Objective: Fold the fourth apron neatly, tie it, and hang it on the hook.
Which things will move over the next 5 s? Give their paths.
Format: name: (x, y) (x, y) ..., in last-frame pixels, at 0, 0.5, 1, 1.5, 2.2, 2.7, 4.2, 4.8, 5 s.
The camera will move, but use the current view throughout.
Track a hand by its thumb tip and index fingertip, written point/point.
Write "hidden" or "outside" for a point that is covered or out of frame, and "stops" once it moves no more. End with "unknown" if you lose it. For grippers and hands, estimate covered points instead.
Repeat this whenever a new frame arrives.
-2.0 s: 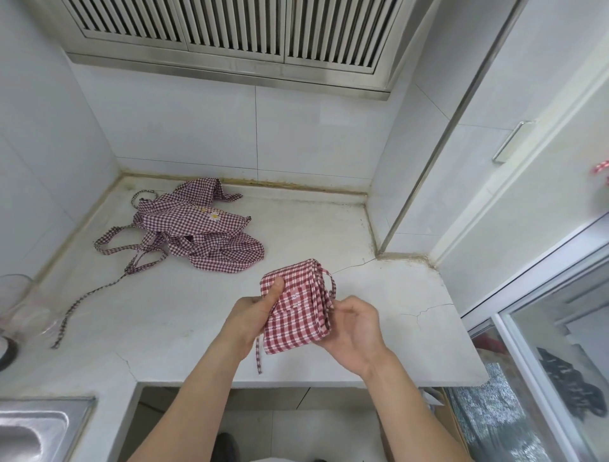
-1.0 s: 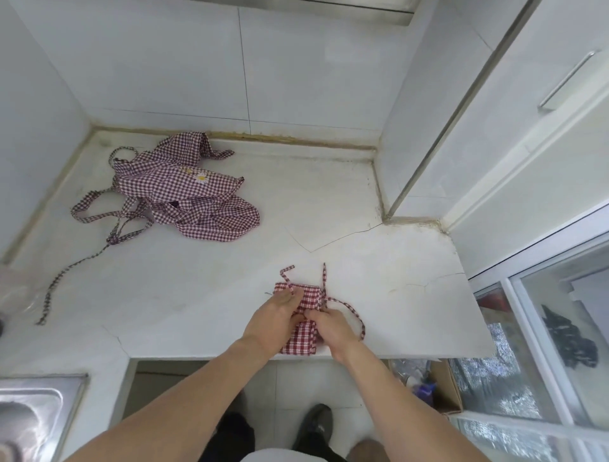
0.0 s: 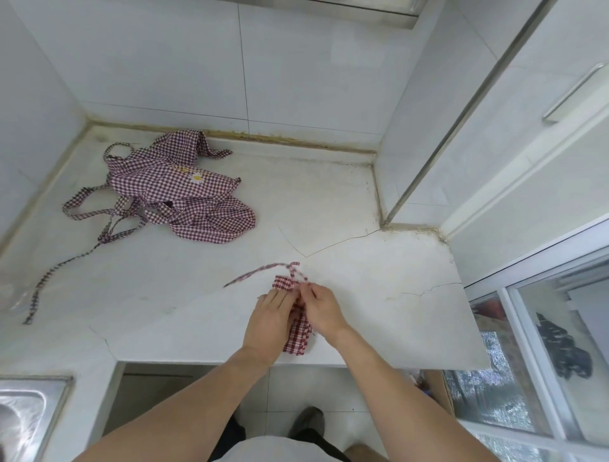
red and white plaid apron: (296, 319) (290, 322) (282, 321) (280, 320) (284, 314) (286, 314) (289, 310) (296, 305) (303, 307)
left hand: (291, 317)/(298, 295) (275, 300)/(283, 282) (272, 307)/(275, 283) (243, 318)/(243, 319) (273, 315)/(253, 321) (269, 325)/(265, 312) (280, 317)/(280, 325) (290, 317)/(276, 306) (285, 317)/(258, 321)
right hand: (303, 284)/(295, 298) (297, 288)/(287, 306) (272, 295)/(266, 307) (284, 286)/(276, 297) (276, 295)/(274, 307) (287, 290)/(283, 300) (287, 323)/(284, 313) (310, 307)/(323, 329) (326, 303)/(335, 325)

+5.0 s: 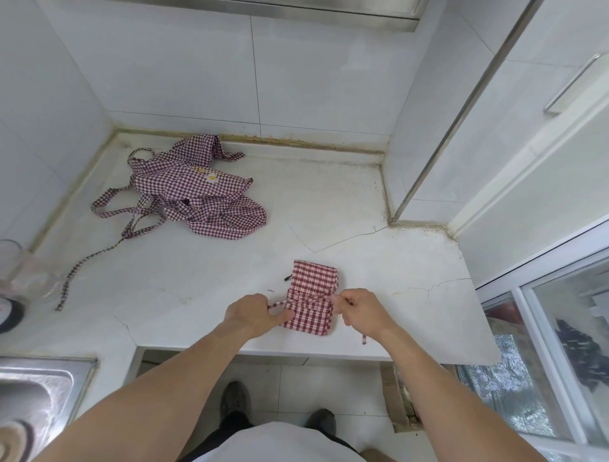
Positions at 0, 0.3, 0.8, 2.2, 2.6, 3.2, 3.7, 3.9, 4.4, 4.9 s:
red and white plaid apron: (311, 298) (319, 297) (326, 302) (323, 309) (324, 323) (330, 328) (331, 331) (327, 328) (326, 327) (316, 328)
left hand: (293, 307)/(268, 312) (293, 308)/(283, 292) (293, 298)/(281, 313) (306, 267)/(302, 285) (319, 289)/(327, 296) (323, 296)/(323, 309) (318, 294)/(318, 300) (319, 287)/(319, 292) (311, 289)/(315, 300) (313, 282)/(313, 292)
right hand: (333, 293)/(342, 315) (343, 289)/(348, 307) (359, 285)/(371, 298) (360, 290)/(365, 301) (346, 283)/(349, 291) (326, 312)/(325, 303) (325, 296)/(327, 298) (324, 291)/(324, 291) (326, 300)/(320, 287) (312, 305)/(312, 304)

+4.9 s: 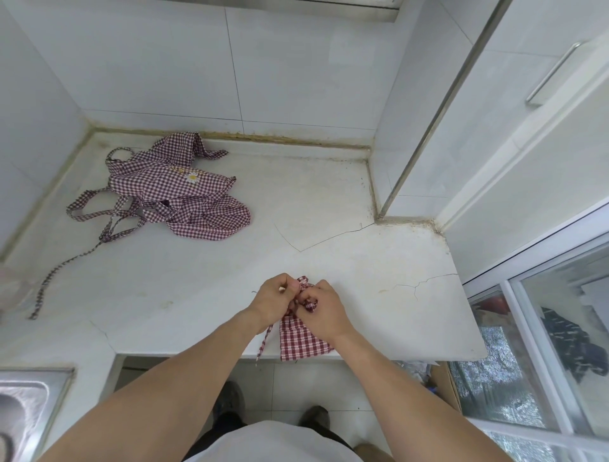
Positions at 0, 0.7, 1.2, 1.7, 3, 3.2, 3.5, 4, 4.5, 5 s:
red and white plaid apron: (300, 330) (296, 318) (294, 308) (298, 305) (314, 273) (327, 277) (366, 244) (495, 160) outside outside
left hand: (296, 283)/(296, 293) (297, 282)/(295, 297) (287, 279)/(288, 294) (261, 276)/(264, 285) (282, 228)/(281, 226) (299, 219)/(300, 221) (385, 164)/(385, 180) outside outside outside
right hand: (296, 306)/(296, 305) (303, 306)/(301, 300) (294, 315)/(296, 318) (316, 318)/(331, 335) (355, 248)/(360, 284) (372, 249)/(372, 288) (432, 222)/(422, 247) outside outside outside

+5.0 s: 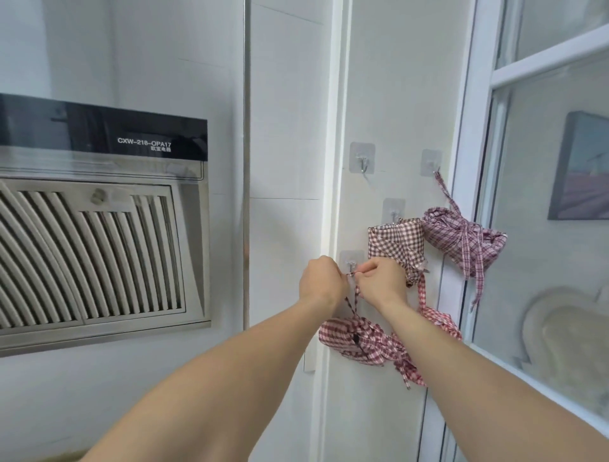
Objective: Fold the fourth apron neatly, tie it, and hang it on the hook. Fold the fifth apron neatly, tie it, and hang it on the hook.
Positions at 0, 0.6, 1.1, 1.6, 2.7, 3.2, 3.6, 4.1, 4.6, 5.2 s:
left hand: (338, 277)/(337, 290) (268, 390)/(270, 414) outside outside outside outside (74, 421)/(56, 435) (4, 395)/outside outside outside
right hand: (359, 275)/(354, 273) (299, 389)/(293, 385) outside outside outside outside (310, 358)/(313, 356) (322, 314)/(330, 310) (314, 328)/(329, 327) (308, 339)/(320, 330)

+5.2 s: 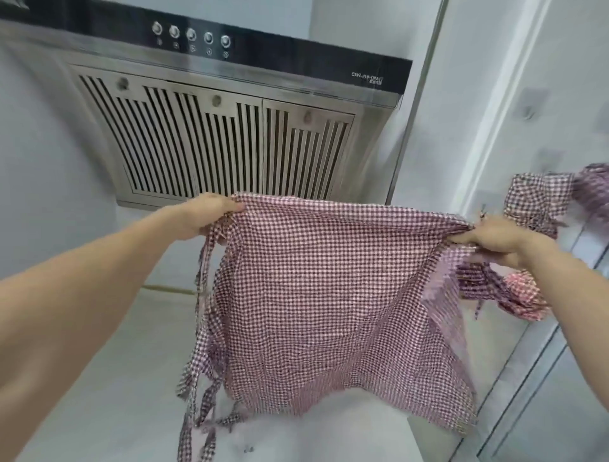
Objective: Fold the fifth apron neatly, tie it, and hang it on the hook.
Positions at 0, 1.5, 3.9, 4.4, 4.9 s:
maroon gingham apron with daisy: (333, 300) (337, 353) (224, 390) (204, 400) (203, 394)
left hand: (244, 210)/(245, 216) (301, 229)/(302, 234) unknown
right hand: (445, 241)/(453, 240) (389, 332)/(375, 320) (325, 454)/(314, 457) (301, 369)/(299, 370) (239, 383)/(247, 373)

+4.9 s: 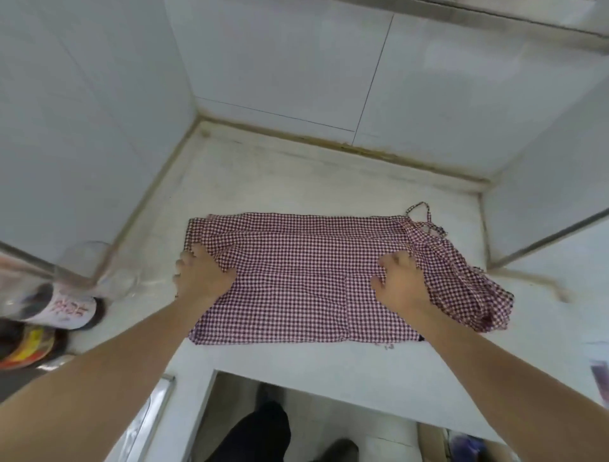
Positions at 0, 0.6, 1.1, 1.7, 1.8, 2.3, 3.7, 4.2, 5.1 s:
maroon gingham apron with daisy: (328, 279) (396, 309) (398, 324) (391, 325) (388, 324) (377, 325) (379, 328) (422, 356) (436, 379)
left hand: (235, 270)/(193, 248) (278, 309)/(269, 296) (266, 352)/(249, 343) (291, 272)/(267, 274) (291, 263)/(266, 265) (269, 259)/(257, 258) (343, 210)/(335, 208) (380, 239)/(378, 227) (355, 223)/(365, 197)
right hand: (375, 279)/(382, 266) (427, 354)/(461, 315) (397, 346)/(403, 308) (390, 371)/(399, 351) (386, 346)/(398, 343) (386, 322)/(396, 298) (336, 222)/(348, 215) (391, 239)/(390, 234) (470, 278)/(455, 297)

